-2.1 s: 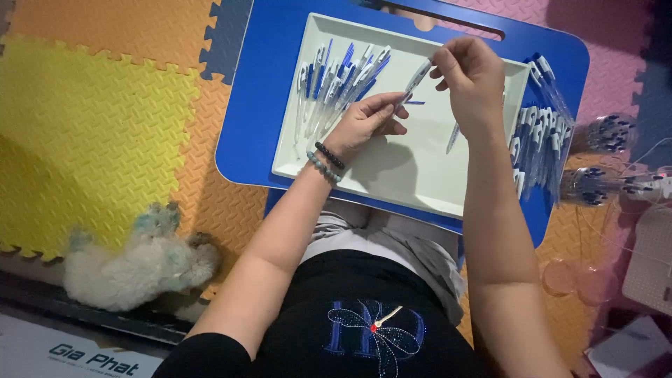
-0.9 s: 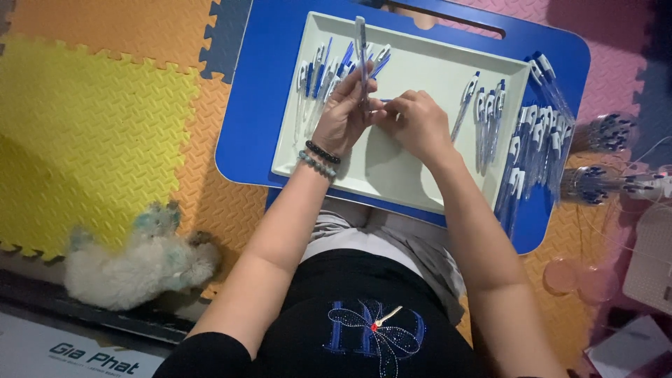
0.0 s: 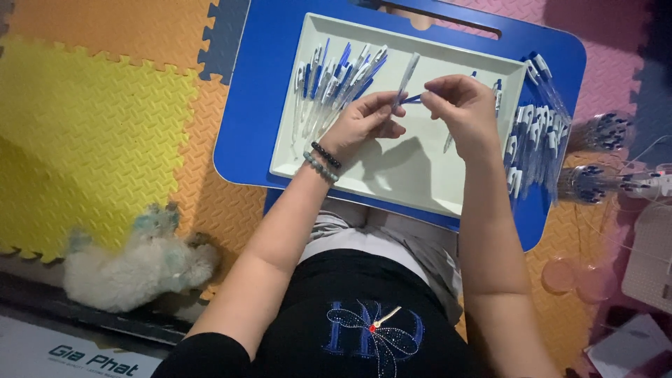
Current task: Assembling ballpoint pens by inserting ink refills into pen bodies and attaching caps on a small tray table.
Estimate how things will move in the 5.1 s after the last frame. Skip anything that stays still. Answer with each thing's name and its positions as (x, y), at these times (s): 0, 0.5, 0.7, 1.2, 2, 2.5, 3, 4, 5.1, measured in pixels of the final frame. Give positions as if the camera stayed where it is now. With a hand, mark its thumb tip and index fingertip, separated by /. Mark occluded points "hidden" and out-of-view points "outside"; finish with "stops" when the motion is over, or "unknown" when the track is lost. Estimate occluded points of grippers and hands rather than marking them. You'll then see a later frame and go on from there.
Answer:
clear pen barrel with white clip: (401, 90) (409, 99) stops
blue pen plunger: (414, 99) (445, 61) (446, 63) (442, 64) (433, 62) (431, 63) (433, 64) hidden hidden
right hand: (426, 95)/(429, 85) (463, 48)/(472, 38) (462, 47)/(469, 37) (451, 47)/(454, 31) (441, 42)/(440, 26) (442, 45)/(435, 28) (441, 48)/(438, 33) (430, 56)/(441, 50) (433, 63)/(438, 60)

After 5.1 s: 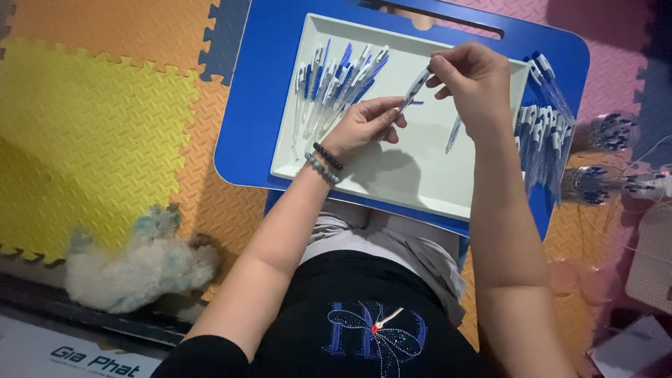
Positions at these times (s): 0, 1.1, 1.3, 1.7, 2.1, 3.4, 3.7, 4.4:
clear pen barrel with white clip: (407, 99) (405, 100) (405, 101) (406, 101) (407, 102) (462, 110) (465, 105) (465, 105)
clear pen barrel with white clip: hidden hidden hidden hidden hidden (363, 74) (363, 74) (412, 71)
left hand: (393, 115)/(405, 101) (391, 115)/(403, 102) (392, 116)/(403, 103) (395, 117)/(405, 104) (395, 118)/(405, 104) (401, 134)/(403, 135) (400, 131)/(400, 136) (396, 127)/(410, 115)
right hand: (433, 61)/(437, 58) (431, 67)/(427, 67) (430, 68)/(429, 69) (433, 69)/(435, 74) (433, 68)/(440, 77) (462, 73)/(462, 69) (399, 68)/(386, 50) (441, 73)/(439, 65)

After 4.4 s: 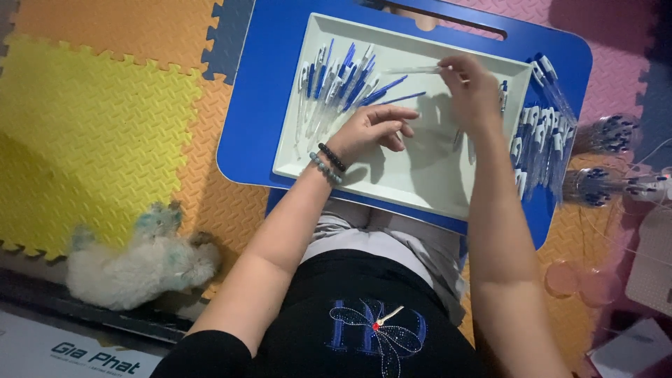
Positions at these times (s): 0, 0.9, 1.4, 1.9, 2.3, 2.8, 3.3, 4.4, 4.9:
clear pen barrel with white clip: (416, 70) (328, 66) (343, 68) (391, 119) (415, 109) (418, 112) (420, 111) (395, 81) (414, 94)
blue ink refill: hidden hidden hidden hidden hidden hidden (388, 102) (433, 90) (449, 83)
left hand: (398, 127)/(413, 114) (322, 76)/(338, 55) (337, 79)/(352, 62) (384, 139)/(386, 110) (401, 126)/(412, 106) (401, 130)/(415, 111) (402, 130)/(415, 111) (386, 100)/(391, 77) (404, 114)/(416, 93)
right hand: (444, 73)/(442, 65) (374, 75)/(375, 72) (387, 79)/(385, 76) (445, 80)/(438, 77) (466, 76)/(467, 82) (455, 76)/(459, 76) (441, 76)/(445, 75) (463, 91)/(470, 84) (491, 57)/(494, 58)

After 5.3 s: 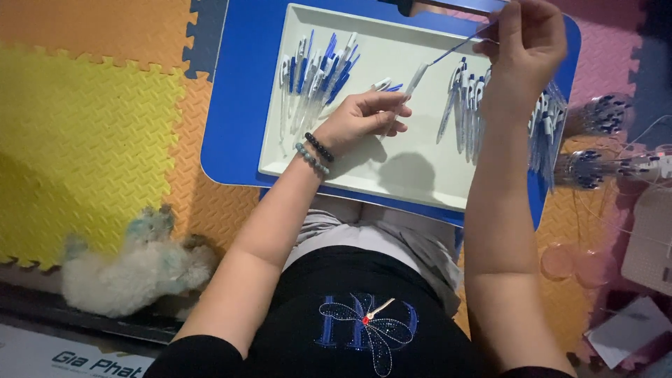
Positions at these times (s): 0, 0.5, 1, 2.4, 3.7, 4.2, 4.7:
clear pen barrel with white clip: (405, 98) (406, 101) (406, 102) (420, 126) (364, 64) (354, 55) (378, 72)
blue ink refill: (462, 44) (460, 44) (439, 54) hidden hidden hidden hidden
pile of pen barrels and refills: (315, 76) (315, 76) (315, 76) (311, 81) (382, 73) stops
blue pen plunger: hidden hidden hidden hidden (394, 133) (393, 126) (392, 119)
left hand: (392, 117)/(405, 96) (392, 121)/(405, 101) (389, 122)/(403, 101) (392, 143)/(414, 123) (350, 92)/(366, 61) (349, 81)/(358, 51) (371, 90)/(381, 68)
right hand: (513, 8)/(518, 8) (510, 4)/outside (447, 30)/(473, 6) (314, 125)/(280, 92) (320, 168)/(318, 168) (379, 126)/(372, 115) (404, 121)/(403, 118)

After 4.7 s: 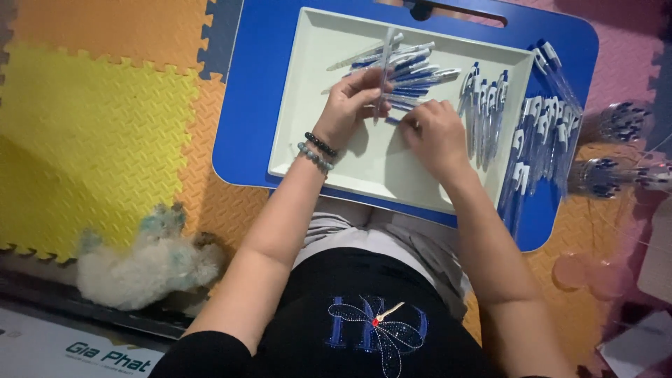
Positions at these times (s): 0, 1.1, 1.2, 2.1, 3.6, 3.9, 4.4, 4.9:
clear pen barrel with white clip: (383, 76) (391, 84) (391, 84) (389, 90) (403, 104) stops
blue pen plunger: (397, 122) (407, 121) (407, 107) (400, 105) (439, 57) (435, 59) (428, 60) hidden
left hand: (377, 94)/(387, 72) (381, 103)/(389, 82) (382, 104)/(389, 83) (385, 105)/(389, 82) (388, 124)/(403, 103) stops
right hand: (409, 125)/(408, 122) (411, 123)/(414, 123) (416, 114)/(418, 112) (400, 123)/(405, 100) (436, 61)/(452, 30) (436, 55)/(444, 30) (427, 61)/(441, 43) (425, 62)/(439, 52)

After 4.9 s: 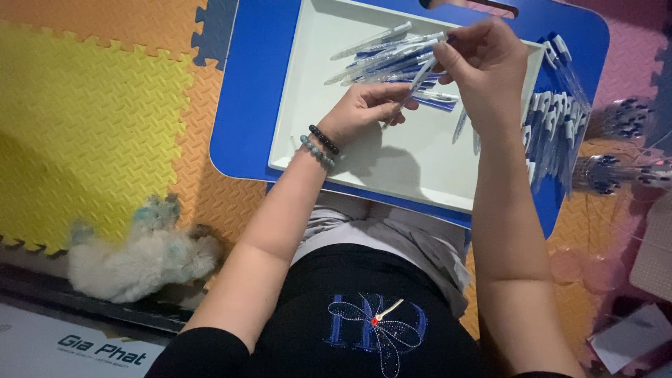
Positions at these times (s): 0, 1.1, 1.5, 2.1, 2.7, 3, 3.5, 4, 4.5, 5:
clear pen barrel with white clip: (412, 89) (412, 86) (418, 78) (519, 93) (514, 104) (511, 109) (511, 109) hidden hidden hidden
clear pen barrel with white clip: (429, 94) (429, 94) (429, 94) (429, 94) (429, 94) (429, 94) (429, 94) (418, 87) (420, 87) (426, 97)
left hand: (398, 108)/(411, 87) (397, 104)/(412, 82) (400, 105)/(411, 82) (397, 102)/(410, 82) (337, 58)/(350, 40) (317, 56)/(334, 48) (343, 57)/(356, 46) (402, 87)/(409, 75) (401, 89)/(404, 82) (406, 103)/(412, 91)
right hand: (438, 47)/(454, 36) (442, 47)/(444, 51) (435, 58)/(436, 37) (523, 72)/(542, 46) (490, 94)/(501, 74) (372, 120)/(372, 95) (351, 124)/(357, 122) (449, 104)/(455, 98) (467, 98)/(473, 103) (470, 99)/(470, 103)

